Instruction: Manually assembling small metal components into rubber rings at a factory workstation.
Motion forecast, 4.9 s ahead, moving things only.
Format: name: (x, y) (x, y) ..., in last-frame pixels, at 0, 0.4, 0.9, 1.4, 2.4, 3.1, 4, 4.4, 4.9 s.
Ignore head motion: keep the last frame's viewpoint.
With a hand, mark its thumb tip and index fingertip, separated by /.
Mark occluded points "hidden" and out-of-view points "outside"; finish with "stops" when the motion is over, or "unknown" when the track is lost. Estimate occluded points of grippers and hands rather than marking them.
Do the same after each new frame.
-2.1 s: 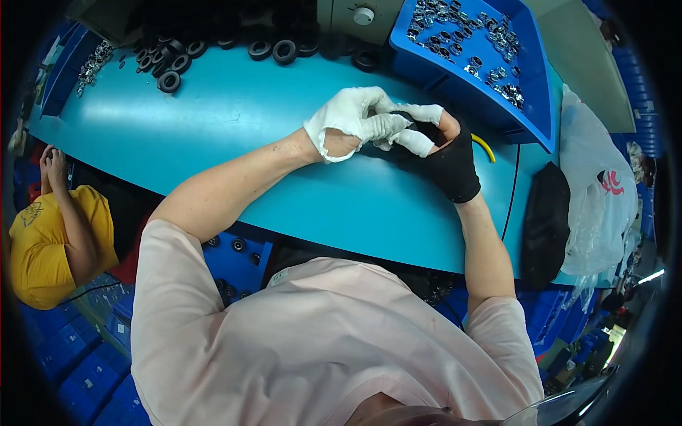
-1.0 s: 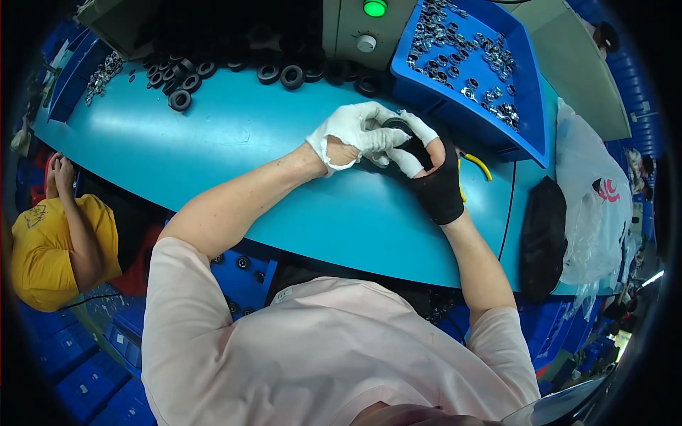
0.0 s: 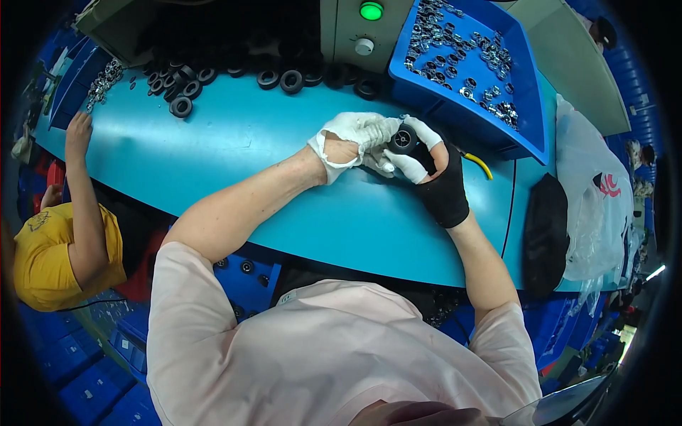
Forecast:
black rubber ring with metal hub: (402, 140) (398, 141) (396, 153) hidden hidden hidden hidden hidden hidden
black rubber ring: hidden hidden hidden hidden hidden (328, 87) (364, 111) (365, 110) (359, 108)
small chrome metal hub: hidden hidden hidden hidden hidden hidden (428, 125) (405, 140) (403, 144)
left hand: (396, 126)/(396, 135) (394, 126)/(395, 135) (386, 147)/(386, 134) (219, 294)/(217, 279) outside (316, 68)/(326, 77) (351, 97)/(362, 104) (354, 94)/(366, 100) (343, 92)/(360, 101)
right hand: (391, 159)/(409, 119) (387, 157)/(406, 120) (378, 168)/(394, 134) (370, 164)/(374, 133) (372, 172)/(372, 161) (482, 85)/(483, 73) (420, 132)/(426, 110) (396, 150)/(401, 122) (396, 152)/(402, 133)

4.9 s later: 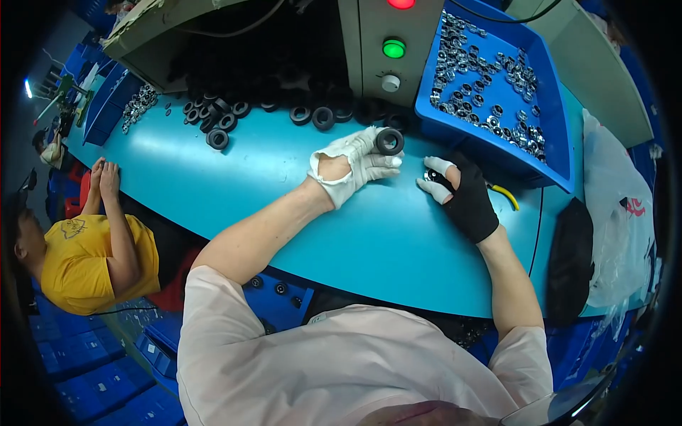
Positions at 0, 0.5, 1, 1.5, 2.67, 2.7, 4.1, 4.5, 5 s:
black rubber ring: (389, 142) (392, 143) (377, 133) (377, 150) (409, 170) (409, 170) (412, 173) (408, 171) (401, 166)
small chrome metal hub: (432, 176) (432, 174) (434, 167) (435, 163) (413, 172) (413, 172) (411, 172) hidden hidden
left hand: (373, 127)/(389, 135) (376, 130)/(391, 133) (373, 131)/(397, 133) (371, 149)/(412, 149) (403, 160)/(406, 159) (404, 162)/(406, 158) (401, 163)/(405, 162) (398, 164)/(403, 165) (401, 168)/(401, 152)
right hand: (425, 184)/(430, 165) (426, 183)/(433, 164) (428, 174)/(434, 156) (429, 171)/(435, 152) (408, 182)/(413, 161) (408, 182)/(413, 161) (404, 181)/(413, 163) (403, 179)/(412, 164) (401, 181)/(408, 155)

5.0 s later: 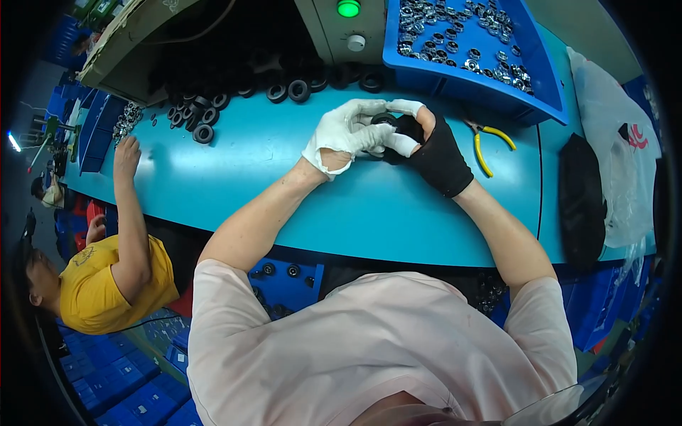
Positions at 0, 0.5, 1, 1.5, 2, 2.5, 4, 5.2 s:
black rubber ring: (385, 124) (381, 123) (386, 129) (384, 135) (384, 135) (380, 132) (385, 138) (384, 127)
right hand: (387, 138)/(390, 111) (393, 137)/(391, 114) (387, 140)/(384, 122) (392, 146)/(390, 129) (387, 154)/(383, 121) (388, 149)/(386, 121) (390, 134)/(380, 119) (395, 120)/(387, 115)

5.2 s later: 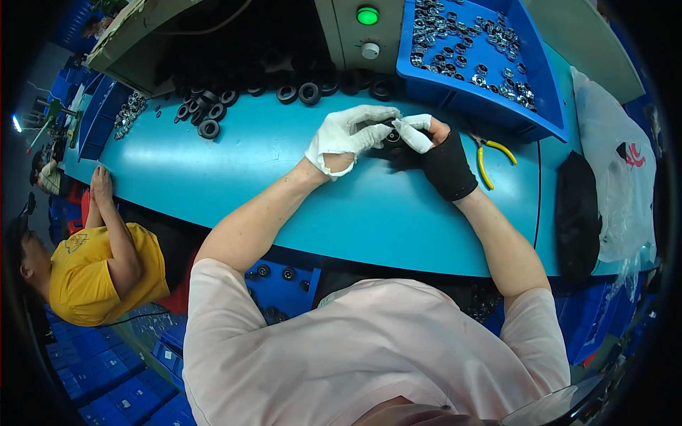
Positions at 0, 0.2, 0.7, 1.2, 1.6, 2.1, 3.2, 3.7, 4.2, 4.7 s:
black rubber ring: hidden hidden hidden hidden hidden hidden (368, 145) (400, 137) (424, 120) (423, 123)
small chrome metal hub: hidden hidden hidden hidden hidden (479, 52) (429, 139) (425, 135) (453, 126) (451, 121)
left hand: (389, 132)/(393, 113) (391, 131)/(396, 117) (268, 268)/(277, 263) (299, 40)/(299, 27) (310, 23)/(312, 12) (319, 19)/(321, 7) (369, 164)/(362, 126) (402, 159)/(396, 121) (412, 105)/(427, 123) (408, 106)/(426, 126)
right hand: (403, 129)/(395, 124) (402, 131)/(395, 132) (479, 50)/(474, 40) (467, 82)/(463, 69) (472, 87)/(476, 79) (479, 63)/(473, 43) (427, 149)/(426, 132) (426, 146)/(425, 126) (449, 135)/(452, 114) (454, 131)/(454, 111)

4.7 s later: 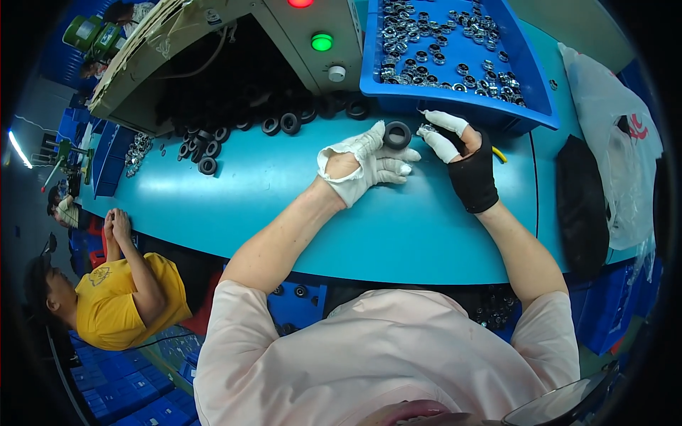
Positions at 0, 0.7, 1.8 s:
black rubber ring: (397, 135) (393, 138) (402, 149)
small chrome metal hub: (426, 129) (398, 137) (402, 152)
left hand: (378, 122)/(402, 138) (388, 127)/(404, 142) (394, 142)/(402, 143)
right hand: (430, 138)/(428, 117) (408, 151)/(405, 136) (399, 165)/(403, 129)

